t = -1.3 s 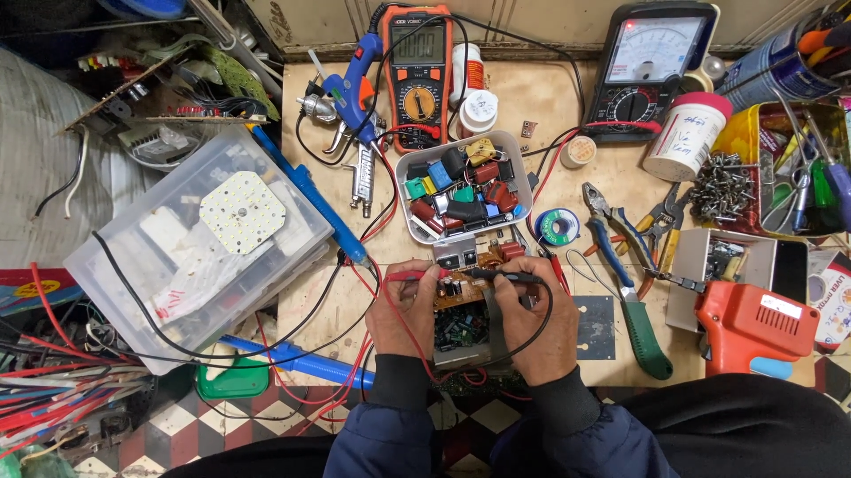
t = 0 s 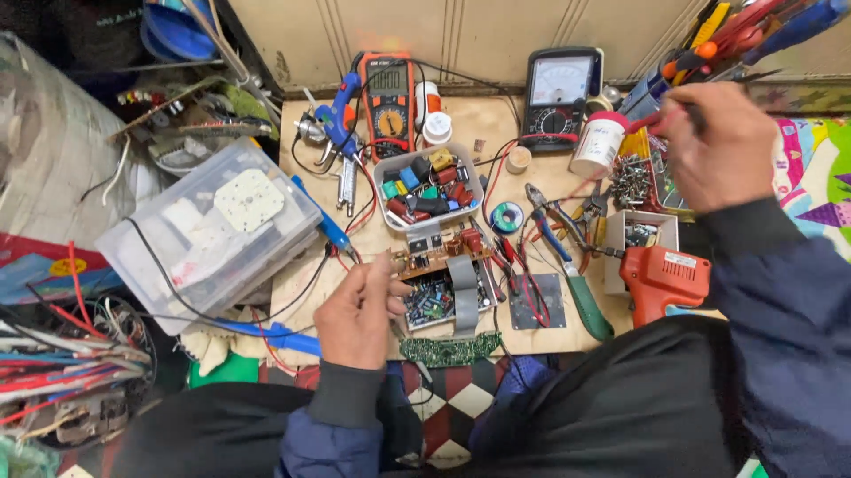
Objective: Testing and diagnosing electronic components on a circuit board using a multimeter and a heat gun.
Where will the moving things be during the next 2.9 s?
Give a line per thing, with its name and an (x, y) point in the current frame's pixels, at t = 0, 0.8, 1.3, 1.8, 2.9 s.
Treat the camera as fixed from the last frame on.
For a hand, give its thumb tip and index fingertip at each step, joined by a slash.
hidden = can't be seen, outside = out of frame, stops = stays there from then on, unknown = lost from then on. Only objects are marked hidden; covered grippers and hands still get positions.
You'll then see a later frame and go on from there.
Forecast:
green and tan circuit board with LCD: (449, 349) (452, 338) (444, 321) (440, 327) (436, 259)
analog multimeter test probes with red handle: (654, 119) (515, 176) stops
left hand: (384, 266)/(401, 268) (419, 336)/(400, 346) (385, 312)/(403, 308) (394, 292)/(390, 292) (400, 269)/(404, 273)
right hand: (672, 113)/(671, 100) (577, 196)/(579, 194) unknown

